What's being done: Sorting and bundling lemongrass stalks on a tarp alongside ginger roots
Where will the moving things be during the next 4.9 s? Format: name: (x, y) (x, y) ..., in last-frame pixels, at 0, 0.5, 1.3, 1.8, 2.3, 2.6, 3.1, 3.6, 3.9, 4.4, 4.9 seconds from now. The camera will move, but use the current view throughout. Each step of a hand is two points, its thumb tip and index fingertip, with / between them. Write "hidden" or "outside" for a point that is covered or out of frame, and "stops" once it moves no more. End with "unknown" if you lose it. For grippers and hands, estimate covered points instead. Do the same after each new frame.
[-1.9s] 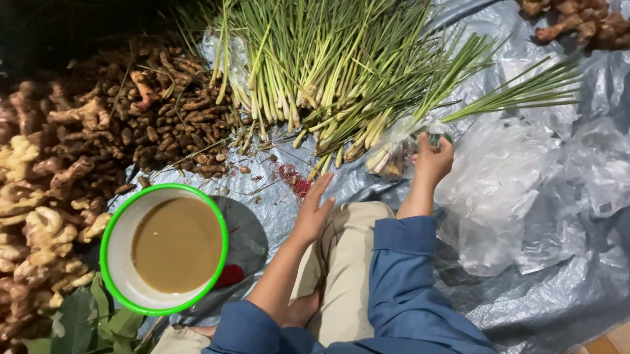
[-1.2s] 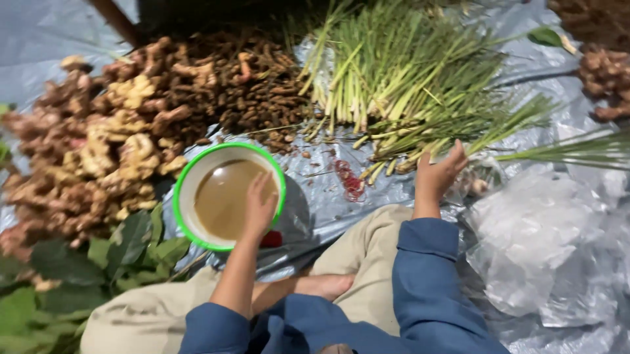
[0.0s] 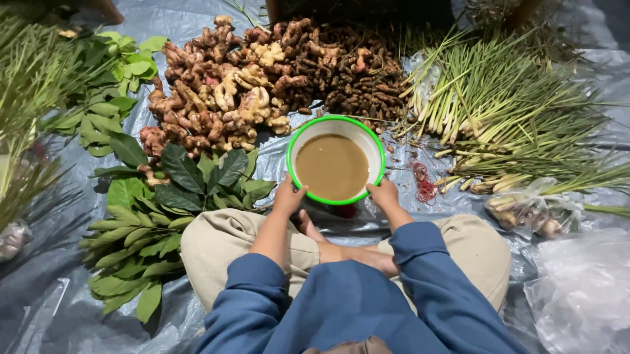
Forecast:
dark red cloth: (345, 210) (345, 210) (345, 210) (345, 210) (344, 213) (344, 214) (351, 197) (354, 198) (358, 189) (361, 194) (357, 187)
left hand: (309, 186)/(290, 173) (309, 186)/(291, 171) (330, 175)/(311, 151) (339, 169)/(321, 143) (325, 166)/(310, 146) (317, 177)/(309, 158) (352, 204)/(352, 189) (354, 203)/(354, 196) (350, 187)/(361, 182) (361, 197)/(352, 173) (346, 185)/(344, 170)
right hand: (365, 185)/(371, 189) (376, 188)/(394, 176) (507, 266)/(539, 253) (414, 249)/(415, 242) (343, 225)/(338, 220) (345, 230)/(348, 226) (360, 198)/(352, 190) (351, 208)/(347, 180) (357, 196)/(356, 175) (365, 180)/(359, 169) (357, 188)/(370, 160)

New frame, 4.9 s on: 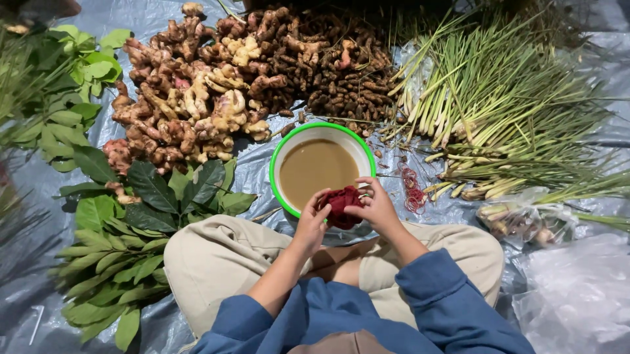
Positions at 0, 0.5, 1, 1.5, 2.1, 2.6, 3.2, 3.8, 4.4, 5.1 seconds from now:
dark red cloth: (343, 207) (339, 204) (344, 202) (336, 191) (353, 189) (353, 212) (353, 209) stops
lemongrass stalk: hidden hidden hidden hidden hidden hidden hidden hidden (453, 98) (462, 69)
left hand: (331, 206)/(329, 188) (333, 205)/(327, 192) (326, 195)/(326, 181) (316, 187)/(314, 187) (339, 189)/(337, 188) (338, 206)/(343, 198) (345, 208)/(346, 197) stops
right hand: (342, 210)/(357, 178) (355, 197)/(360, 184) (362, 183)/(362, 182) (373, 184)/(379, 182) (373, 176)/(372, 162) (357, 209)/(368, 205) (368, 180)/(371, 177) (426, 134)/(428, 131) (436, 133)/(432, 133) (449, 99)/(452, 94)

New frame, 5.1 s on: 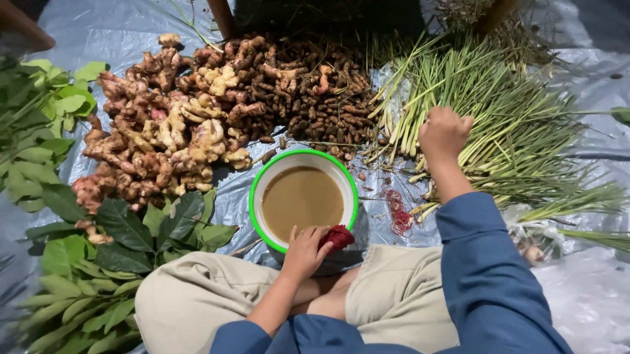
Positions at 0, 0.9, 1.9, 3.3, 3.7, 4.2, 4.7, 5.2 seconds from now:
dark red cloth: (338, 238) hidden (335, 241) (327, 242) (329, 246) (336, 234) (338, 231) (323, 243)
lemongrass stalk: (440, 95) (278, 171) (274, 178) (314, 164) (334, 167) (352, 174) (351, 175) (331, 165)
left hand: (333, 243)/(329, 228) (301, 230)/(309, 230) (293, 230)/(302, 230) (316, 247)/(306, 228) (320, 255)/(309, 235) (324, 255)/(312, 235) (328, 260)/(327, 243) (321, 249)/(319, 241)
right hand: (429, 124)/(432, 120) (309, 265)/(299, 259) (340, 248)/(352, 231) (319, 241)/(321, 221) (321, 241)/(319, 237) (331, 225)/(330, 227) (339, 217)/(337, 214) (307, 239)/(315, 239)

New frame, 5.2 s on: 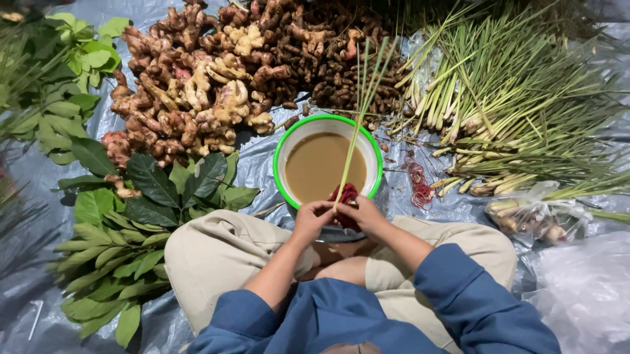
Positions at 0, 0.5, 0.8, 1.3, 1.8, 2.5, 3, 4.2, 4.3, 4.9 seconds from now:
dark red cloth: (345, 205) (354, 202) (360, 195) (366, 181) (355, 192) (350, 199) (361, 187) (351, 199) (347, 203) (352, 198)
lemongrass stalk: (357, 128) (366, 131) (378, 138) (383, 139) (374, 140) (364, 135) (380, 136) (370, 132) stops
right hand: (330, 200)/(337, 201) (340, 192)/(342, 196) (351, 180)/(351, 189) (365, 162)/(359, 169) (354, 175)/(348, 182) (336, 188)/(339, 194) (352, 172)/(350, 178) (341, 188)/(339, 191) (334, 196)/(336, 195) (338, 190)/(343, 195)

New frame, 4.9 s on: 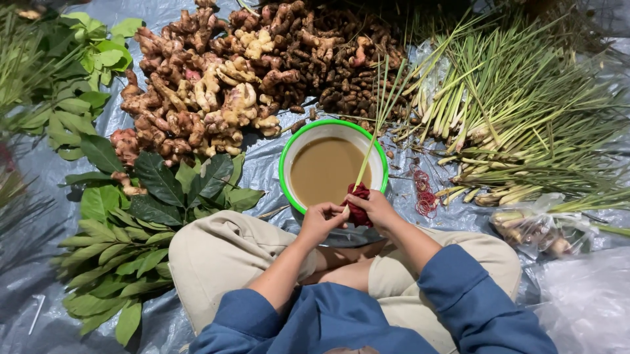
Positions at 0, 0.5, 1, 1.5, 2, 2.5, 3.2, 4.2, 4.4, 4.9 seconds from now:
dark red cloth: (358, 205) (369, 195) (380, 186) (371, 192) (354, 209) (361, 202) (382, 185) (354, 207) (356, 207) (373, 191)
lemongrass stalk: (373, 140) (389, 140) (394, 149) (391, 148) (373, 141) (378, 143) (397, 154) (371, 143) (368, 143) (385, 153)
left hand: (348, 216)/(347, 209) (350, 219)/(349, 211) (352, 220)/(351, 214) (348, 222)/(348, 216) (344, 217)/(342, 211) (347, 214)/(345, 208) (351, 221)/(350, 214) (343, 215)/(343, 214) (348, 218)/(345, 216) (352, 229)/(352, 224)
right hand: (344, 196)/(349, 201) (355, 182)/(359, 188) (371, 172)/(370, 176) (370, 173)/(366, 177) (338, 205)/(342, 203) (346, 193)/(351, 198) (375, 169)/(376, 174) (337, 204)/(344, 207) (340, 201)/(347, 206) (364, 179)/(366, 184)

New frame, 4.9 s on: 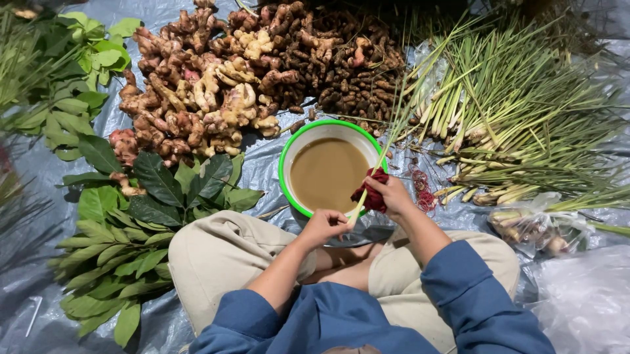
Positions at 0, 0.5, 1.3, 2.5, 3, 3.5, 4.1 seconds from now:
dark red cloth: (372, 191) (369, 195) (370, 194) (397, 173) (416, 168) (432, 163) (444, 161)
lemongrass stalk: (384, 152) (375, 169) (364, 187) (373, 190) (376, 196) (379, 198) (383, 200)
left hand: (351, 229)/(351, 224) (350, 226)/(352, 228) (350, 221)/(347, 223) (349, 226)/(345, 228) (350, 230)/(346, 232) stops
right hand: (363, 178)/(365, 184) (362, 181)/(363, 185) (360, 177)/(364, 183) (396, 156)/(398, 162) (420, 145)/(419, 152) (440, 141)/(436, 149) (460, 138)/(452, 145)

